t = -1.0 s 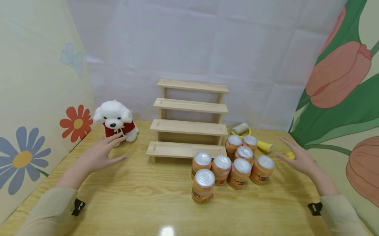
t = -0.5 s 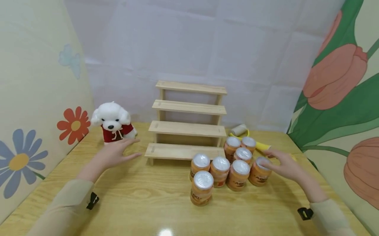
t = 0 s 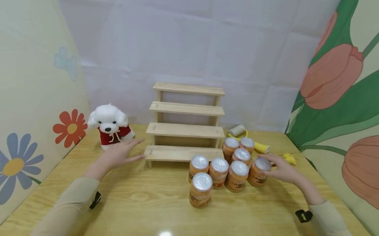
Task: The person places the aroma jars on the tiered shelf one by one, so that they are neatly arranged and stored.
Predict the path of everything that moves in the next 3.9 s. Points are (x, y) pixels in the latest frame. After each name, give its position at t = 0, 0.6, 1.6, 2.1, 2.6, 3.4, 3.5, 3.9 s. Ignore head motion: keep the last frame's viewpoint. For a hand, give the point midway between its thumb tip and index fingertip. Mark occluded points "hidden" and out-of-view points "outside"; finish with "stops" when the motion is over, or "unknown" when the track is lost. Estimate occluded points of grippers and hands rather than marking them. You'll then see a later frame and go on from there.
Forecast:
orange aroma jar with silver lid: (259, 171) (259, 171) (265, 162) (264, 148) (252, 134) (228, 106) (225, 103) (212, 96)
right hand: (245, 163) (245, 161) (252, 155) (251, 140) (241, 126) (217, 100) (214, 98) (200, 88)

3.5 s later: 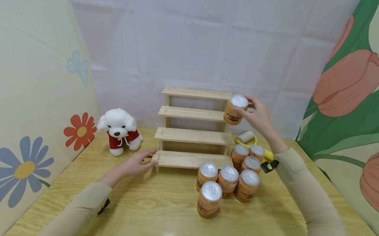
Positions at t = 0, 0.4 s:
orange aroma jar with silver lid: (236, 109) (222, 102)
right hand: (224, 103) (210, 93)

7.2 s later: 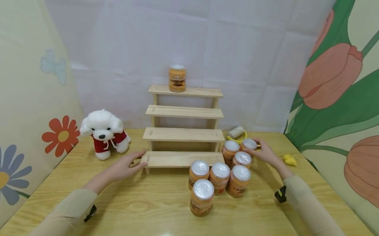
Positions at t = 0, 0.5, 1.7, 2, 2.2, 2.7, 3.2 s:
orange aroma jar with silver lid: (249, 147) (249, 148) (248, 129) (244, 117) (239, 109) (222, 91) (209, 85)
right hand: (234, 145) (235, 145) (238, 121) (234, 109) (229, 101) (211, 84) (198, 78)

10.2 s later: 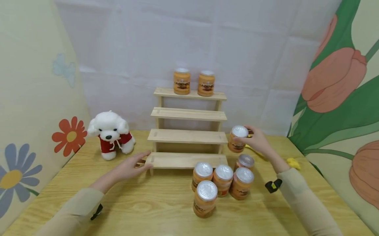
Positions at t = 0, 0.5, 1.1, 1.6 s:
orange aroma jar with silver lid: (237, 139) (236, 131) (218, 115) (200, 108)
right hand: (224, 133) (222, 124) (206, 106) (188, 100)

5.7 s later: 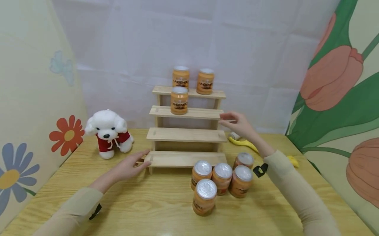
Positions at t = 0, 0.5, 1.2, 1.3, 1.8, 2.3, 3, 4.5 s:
orange aroma jar with silver lid: (243, 162) (243, 162) (243, 162) (243, 161) (242, 158) (242, 157) (241, 157) (235, 126)
right hand: (208, 119) (219, 138) (226, 155) (226, 154) (226, 149) (229, 153) (229, 153) (222, 118)

